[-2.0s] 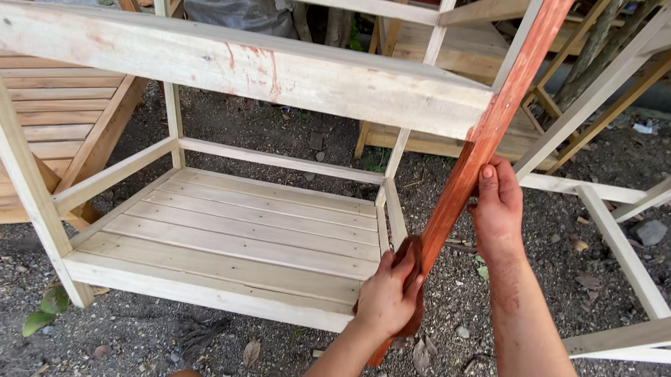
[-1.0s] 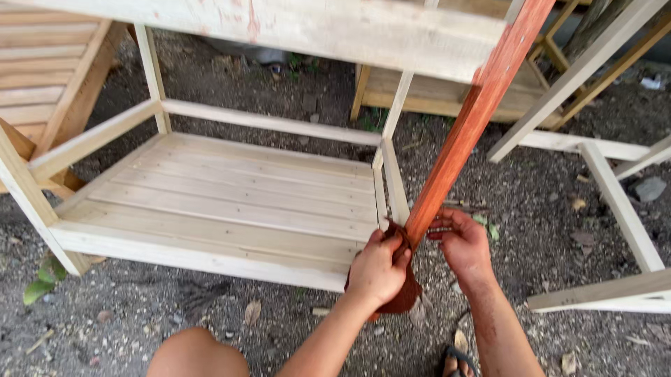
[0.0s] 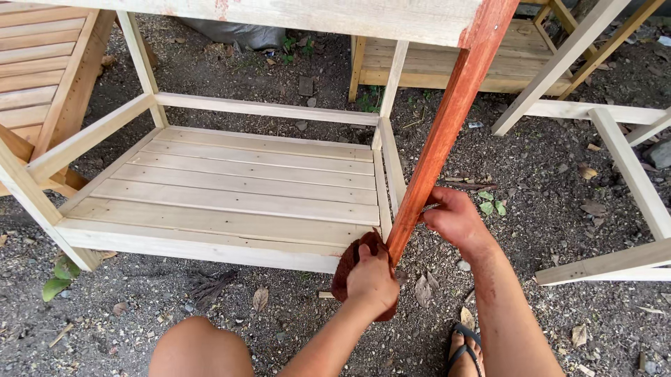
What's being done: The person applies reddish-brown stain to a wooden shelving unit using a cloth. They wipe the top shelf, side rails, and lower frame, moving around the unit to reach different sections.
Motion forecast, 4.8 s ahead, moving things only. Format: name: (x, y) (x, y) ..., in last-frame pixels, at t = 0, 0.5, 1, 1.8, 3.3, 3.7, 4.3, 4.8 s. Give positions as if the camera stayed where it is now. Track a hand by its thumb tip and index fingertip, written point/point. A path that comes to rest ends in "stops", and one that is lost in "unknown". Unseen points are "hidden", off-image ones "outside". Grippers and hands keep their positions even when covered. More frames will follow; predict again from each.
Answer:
reddish-brown staining cloth: (349, 270) (350, 303) (331, 292) (413, 242) (397, 167) (271, 145) outside outside
left hand: (396, 272)/(383, 254) (391, 281)/(379, 245) (376, 277)/(378, 253) (408, 205)/(404, 184) (422, 120)/(429, 93) (269, 88)/(260, 88) outside outside
right hand: (426, 219)/(411, 201) (425, 220)/(411, 204) (425, 216)/(411, 201) (466, 176)/(458, 162) (487, 147)/(476, 130) (243, 158)/(265, 64) outside outside

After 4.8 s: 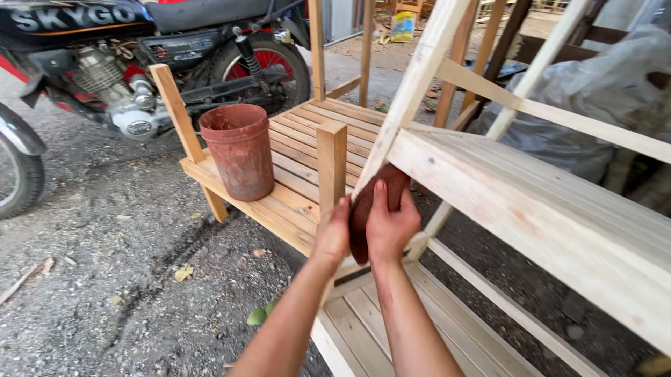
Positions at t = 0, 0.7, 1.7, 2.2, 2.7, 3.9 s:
reddish-brown staining cloth: (369, 205) (350, 231) (349, 241) (344, 236) (328, 310) (347, 255)
left hand: (343, 190)/(351, 188) (334, 219)/(336, 228) (329, 216)/(359, 214) (325, 201)/(359, 196) (328, 208)/(357, 207) (326, 260)/(332, 250)
right hand: (379, 169)/(387, 167) (358, 238)/(361, 210) (363, 216)/(380, 204) (348, 218)/(366, 195) (330, 291)/(341, 278) (358, 222)/(383, 203)

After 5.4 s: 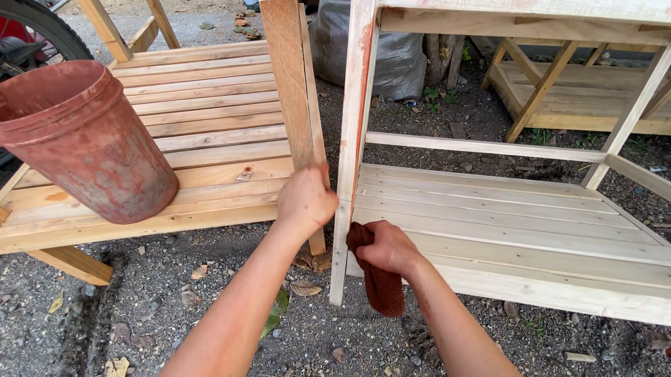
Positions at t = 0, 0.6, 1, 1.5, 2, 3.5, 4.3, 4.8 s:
reddish-brown staining cloth: (379, 274) (395, 269) (354, 292) (387, 300) (341, 297) (362, 96) (368, 64) (334, 256)
left hand: (326, 194)/(327, 167) (323, 237)/(329, 222) (330, 246)/(337, 235) (329, 240)/(338, 229) (327, 247)/(336, 236) (301, 127)/(312, 118) (301, 132)/(315, 116) (312, 139)/(325, 130)
right hand: (356, 249)/(355, 239) (380, 249)/(371, 228) (339, 260)/(339, 244) (381, 266)/(364, 254) (332, 271)/(334, 248) (359, 83)/(368, 34) (361, 16)/outside (336, 261)/(335, 224)

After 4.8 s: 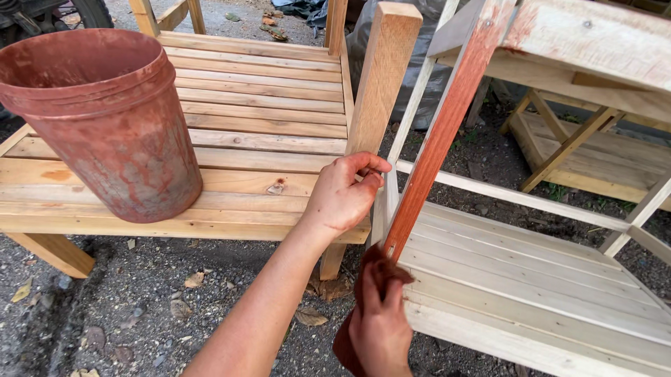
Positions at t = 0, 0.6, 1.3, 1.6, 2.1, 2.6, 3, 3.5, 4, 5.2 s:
reddish-brown staining cloth: (362, 298) (363, 369) (387, 314) (429, 347) (453, 314) (442, 285) (436, 316) (397, 263) (357, 344) (360, 335)
left hand: (374, 178)/(386, 169) (392, 319)/(408, 259) (414, 276)/(405, 252) (443, 297)/(437, 277) (441, 277)/(423, 310) (472, 281)/(453, 261) (435, 240)/(386, 244) (371, 215)/(349, 214) (383, 225)/(362, 224) (390, 223)/(369, 223)
right hand: (362, 304)/(368, 264) (370, 309)/(391, 296) (411, 335)/(419, 287) (479, 343)/(428, 294) (477, 337)/(486, 278) (456, 317)/(458, 280) (471, 321)/(445, 292) (385, 266)/(414, 239) (351, 354)/(364, 315) (359, 354)/(357, 316)

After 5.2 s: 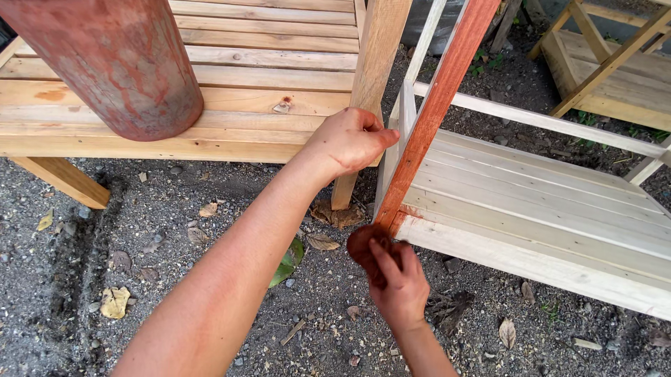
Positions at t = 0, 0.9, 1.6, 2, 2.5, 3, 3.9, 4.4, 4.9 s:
reddish-brown staining cloth: (369, 251) (470, 27) (346, 284) (381, 241) (361, 267) (379, 300) (375, 270) (379, 297) (368, 282)
left hand: (403, 134)/(380, 138) (354, 55)/(364, 47) (381, 110)/(387, 105) (374, 183)/(379, 171) (367, 185)/(373, 183) (359, 203)/(367, 187) (344, 250)/(342, 248) stops
right hand: (368, 269)/(367, 233) (454, 56)/(492, 7) (343, 300)/(344, 264) (373, 258)/(390, 230) (364, 282)/(369, 251) (372, 287)/(380, 268) (371, 259)/(386, 242) (375, 286)/(385, 259) (361, 285)/(376, 255)

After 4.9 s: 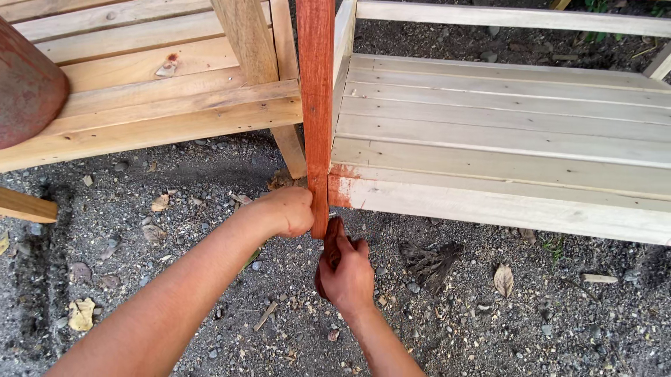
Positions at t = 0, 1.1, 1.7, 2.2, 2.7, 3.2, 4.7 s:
reddish-brown staining cloth: (330, 251) (403, 198) (344, 157) (334, 185) (586, 235) (382, 205) (518, 218)
left hand: (300, 219)/(299, 216) (297, 200)/(304, 196) (290, 195)/(299, 195) (308, 252)/(308, 256) (333, 290)/(331, 297) (299, 265)/(283, 270) (544, 206)/(564, 190)
right hand: (322, 256)/(338, 219) (400, 221)/(408, 172) (356, 185)/(341, 158) (331, 223)/(306, 180) (549, 234)/(579, 227) (366, 219)/(362, 220) (478, 216)/(487, 198)

